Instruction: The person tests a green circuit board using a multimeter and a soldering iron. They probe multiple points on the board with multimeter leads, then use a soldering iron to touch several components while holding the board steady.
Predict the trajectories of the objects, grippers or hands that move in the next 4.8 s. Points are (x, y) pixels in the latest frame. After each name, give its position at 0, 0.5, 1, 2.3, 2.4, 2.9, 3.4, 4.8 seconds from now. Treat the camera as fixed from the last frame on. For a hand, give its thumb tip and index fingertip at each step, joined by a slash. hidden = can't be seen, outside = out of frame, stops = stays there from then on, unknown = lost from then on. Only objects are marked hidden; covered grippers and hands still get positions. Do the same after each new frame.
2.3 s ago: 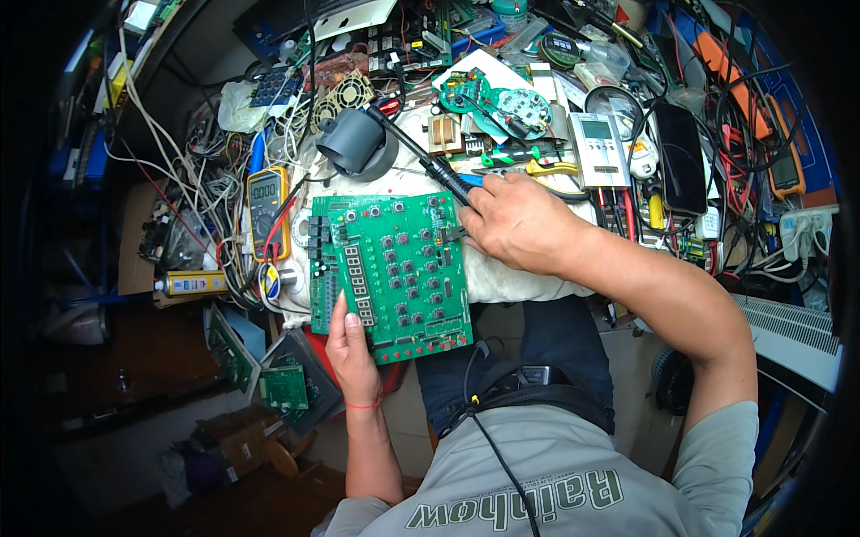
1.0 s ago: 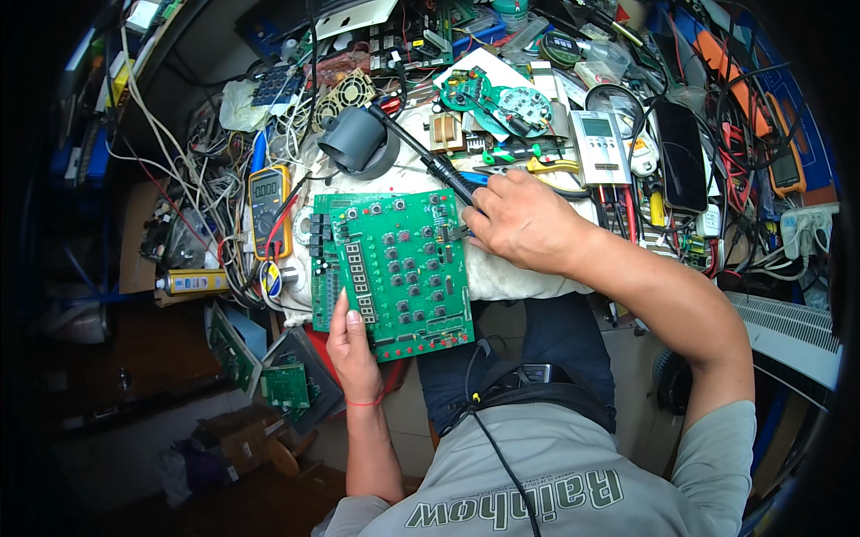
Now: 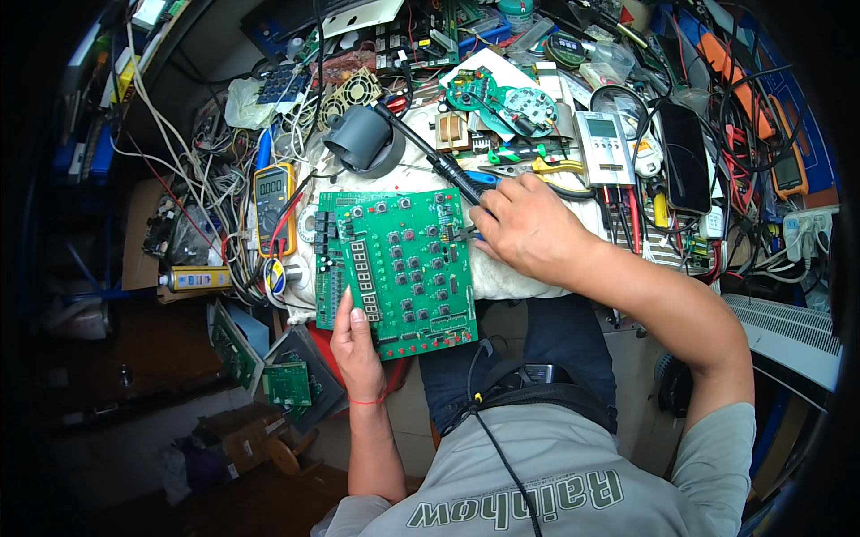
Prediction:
blue-handled cutting pliers: (474, 232) (475, 237) (484, 242) (570, 270) (574, 270) (595, 220) stops
metal tweezers: hidden hidden hidden (531, 222) (531, 222) (527, 211) (539, 227) (504, 237)
right hand: (486, 239)/(486, 214) (484, 246)/(493, 223) (482, 251)/(491, 226) (564, 275)/(568, 240) (565, 269)/(572, 233) (542, 225)/(536, 204) (531, 231)/(506, 223) (470, 239)/(469, 230)

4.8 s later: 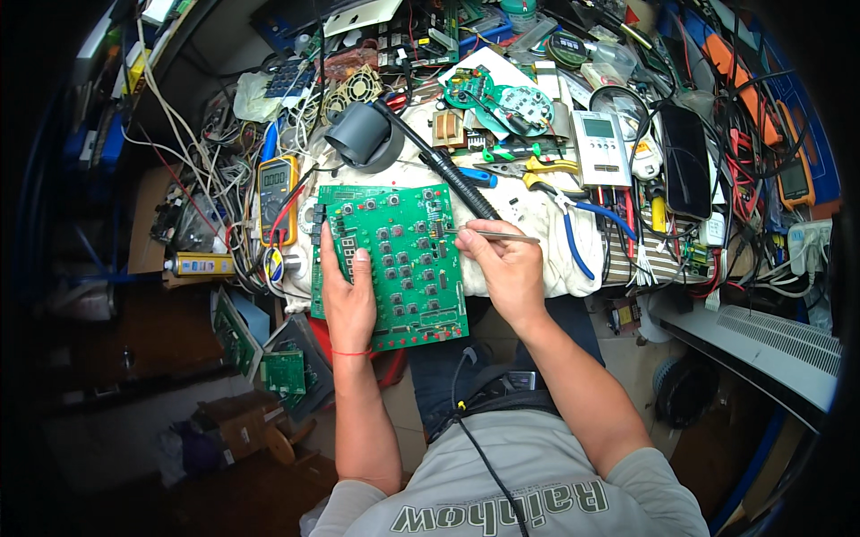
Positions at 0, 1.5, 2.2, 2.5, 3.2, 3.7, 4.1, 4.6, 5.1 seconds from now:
metal tweezers: (497, 235) (494, 239) (494, 237) (495, 238) (521, 229) (459, 237) stops
right hand: (462, 236)/(463, 227) (460, 237)/(457, 227) (461, 235)/(458, 225) (461, 236)/(458, 225) (487, 229)/(470, 240) (462, 245)/(461, 237) (457, 246)/(457, 237) stops

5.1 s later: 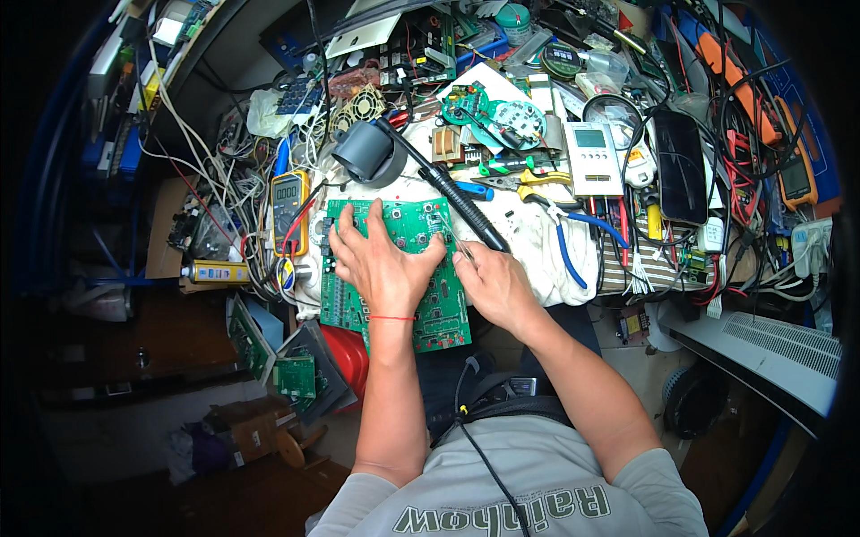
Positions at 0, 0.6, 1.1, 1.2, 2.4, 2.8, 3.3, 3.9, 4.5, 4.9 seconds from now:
metal tweezers: (464, 251) (463, 251) (462, 252) (462, 252) (466, 251) (466, 227) (473, 225) stops
left hand: (430, 240)/(373, 205) (432, 239)/(373, 205) (434, 242)/(371, 204) (435, 243)/(372, 204) (426, 260)/(367, 205) (421, 266)/(365, 211) (424, 264)/(368, 211) stops
right hand: (457, 257)/(459, 255) (455, 256)/(459, 248) (456, 256)/(455, 249) (456, 256)/(455, 248) (457, 251)/(459, 246) (442, 240)/(468, 246) (455, 235)/(468, 246) stops

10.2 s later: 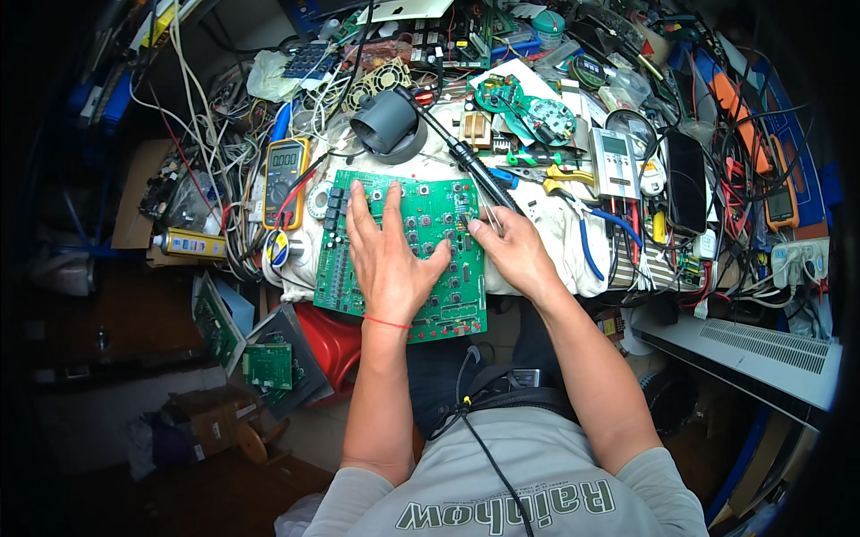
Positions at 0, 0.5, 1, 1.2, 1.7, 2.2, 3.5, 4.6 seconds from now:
metal tweezers: (489, 216) (461, 226) (460, 235) (459, 234) (466, 246) (473, 249) (548, 227) (363, 333)
left hand: (439, 243)/(391, 183) (440, 243)/(392, 184) (438, 242)/(392, 184) (438, 245)/(393, 185) (440, 245)/(392, 185) (437, 245)/(391, 184) (425, 242)/(387, 190) (339, 329)/(363, 307)
right hand: (469, 223)/(476, 220) (478, 236)/(465, 215) (480, 239)/(467, 220) (476, 240)/(467, 219) (482, 245)/(481, 229) (487, 247)/(491, 233) (525, 240)/(525, 229) (660, 51)/(642, 43)

